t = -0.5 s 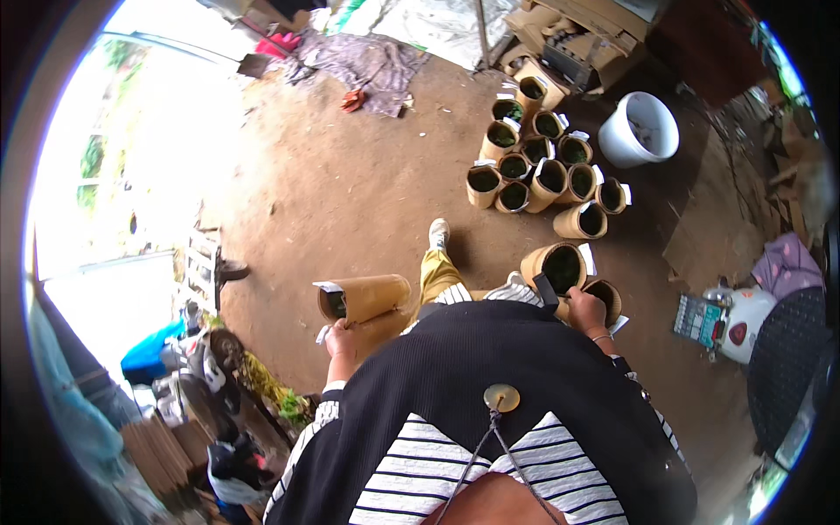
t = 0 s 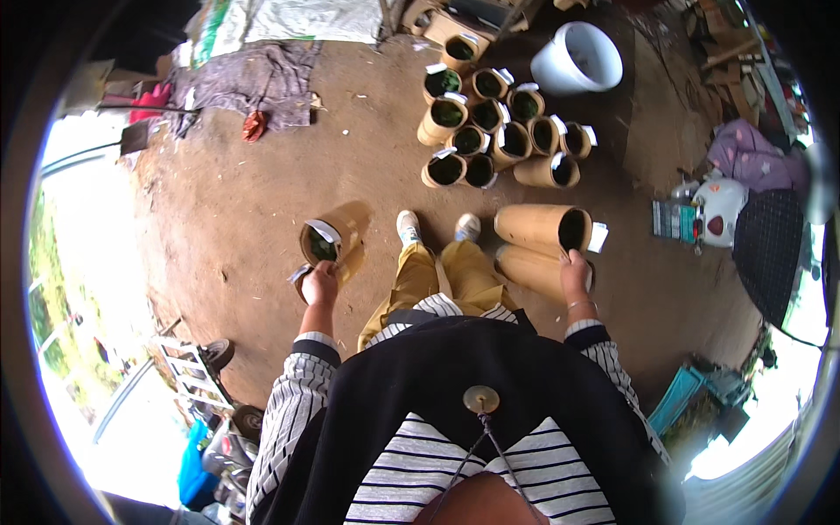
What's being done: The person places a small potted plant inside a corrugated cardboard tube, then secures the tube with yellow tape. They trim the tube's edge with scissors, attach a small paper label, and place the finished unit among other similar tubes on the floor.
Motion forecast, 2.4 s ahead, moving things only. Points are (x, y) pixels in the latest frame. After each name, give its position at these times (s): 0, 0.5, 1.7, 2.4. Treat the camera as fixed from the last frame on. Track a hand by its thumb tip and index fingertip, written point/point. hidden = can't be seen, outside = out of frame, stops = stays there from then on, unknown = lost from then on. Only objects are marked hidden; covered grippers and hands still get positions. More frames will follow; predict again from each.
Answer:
pair of labeled cardboard plant tubes: (335, 247) (343, 202) (404, 102) (398, 100)
pair of labeled cardboard plant tubes: (542, 247) (515, 217) (511, 199) (511, 199)
left hand: (334, 266)/(332, 265) (328, 223)/(324, 222) (408, 115)/(404, 112) (387, 202)/(385, 196)
right hand: (559, 256)/(565, 259) (520, 222)/(527, 228) (452, 300)/(452, 294) (443, 284)/(442, 283)

